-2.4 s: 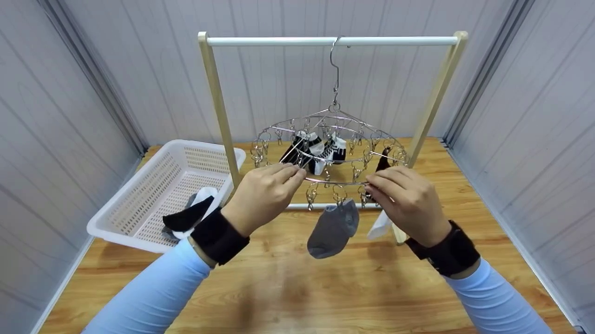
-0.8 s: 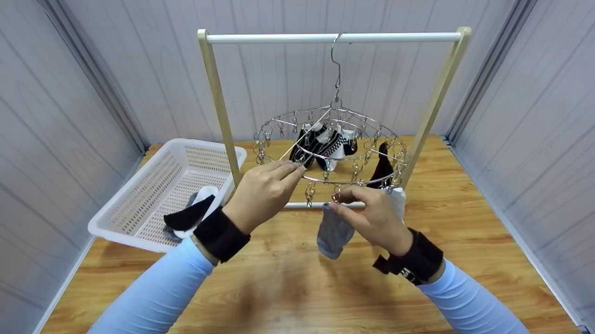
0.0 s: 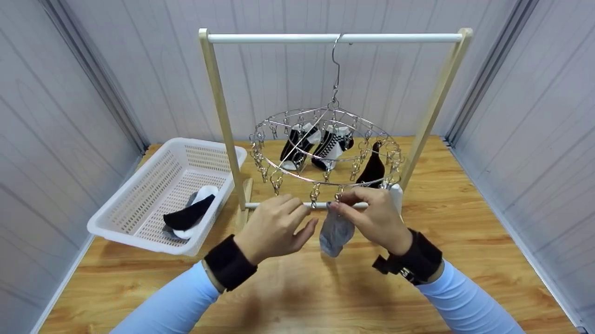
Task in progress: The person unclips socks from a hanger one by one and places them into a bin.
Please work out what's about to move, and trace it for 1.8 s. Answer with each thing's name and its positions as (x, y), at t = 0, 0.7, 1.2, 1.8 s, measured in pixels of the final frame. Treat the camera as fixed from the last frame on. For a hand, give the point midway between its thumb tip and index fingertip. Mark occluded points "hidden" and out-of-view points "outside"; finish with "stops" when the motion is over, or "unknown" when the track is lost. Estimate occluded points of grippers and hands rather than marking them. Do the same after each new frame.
gray sock: (336, 231) (336, 231) (327, 229) (317, 231)
left hand: (308, 215) (329, 220) (321, 220) (311, 225)

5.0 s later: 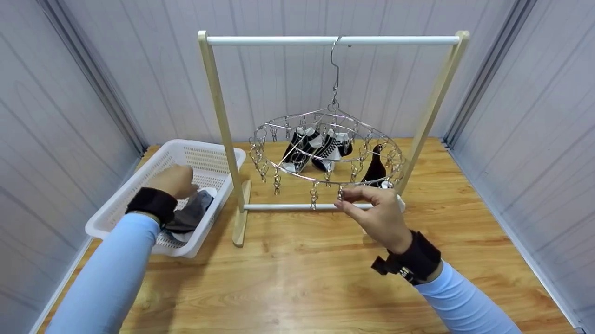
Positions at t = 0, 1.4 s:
left hand: (189, 185) (302, 170)

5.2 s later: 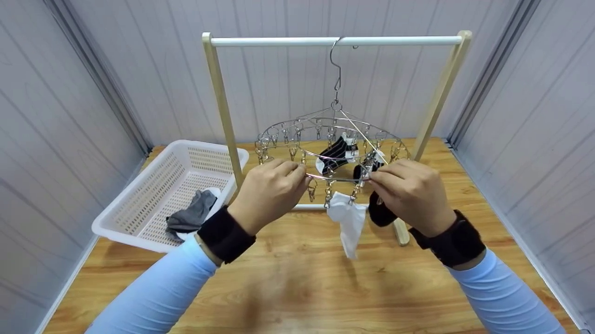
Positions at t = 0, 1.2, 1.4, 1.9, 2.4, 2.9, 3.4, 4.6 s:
white sock: (349, 221) (349, 221) (349, 221) (349, 221) (349, 221) (349, 221) (349, 221) (325, 222)
left hand: (302, 170) (296, 166) (295, 167) (292, 167) (298, 187) (314, 216) (319, 221) (321, 219)
right hand: (368, 176) (340, 193) (338, 194) stops

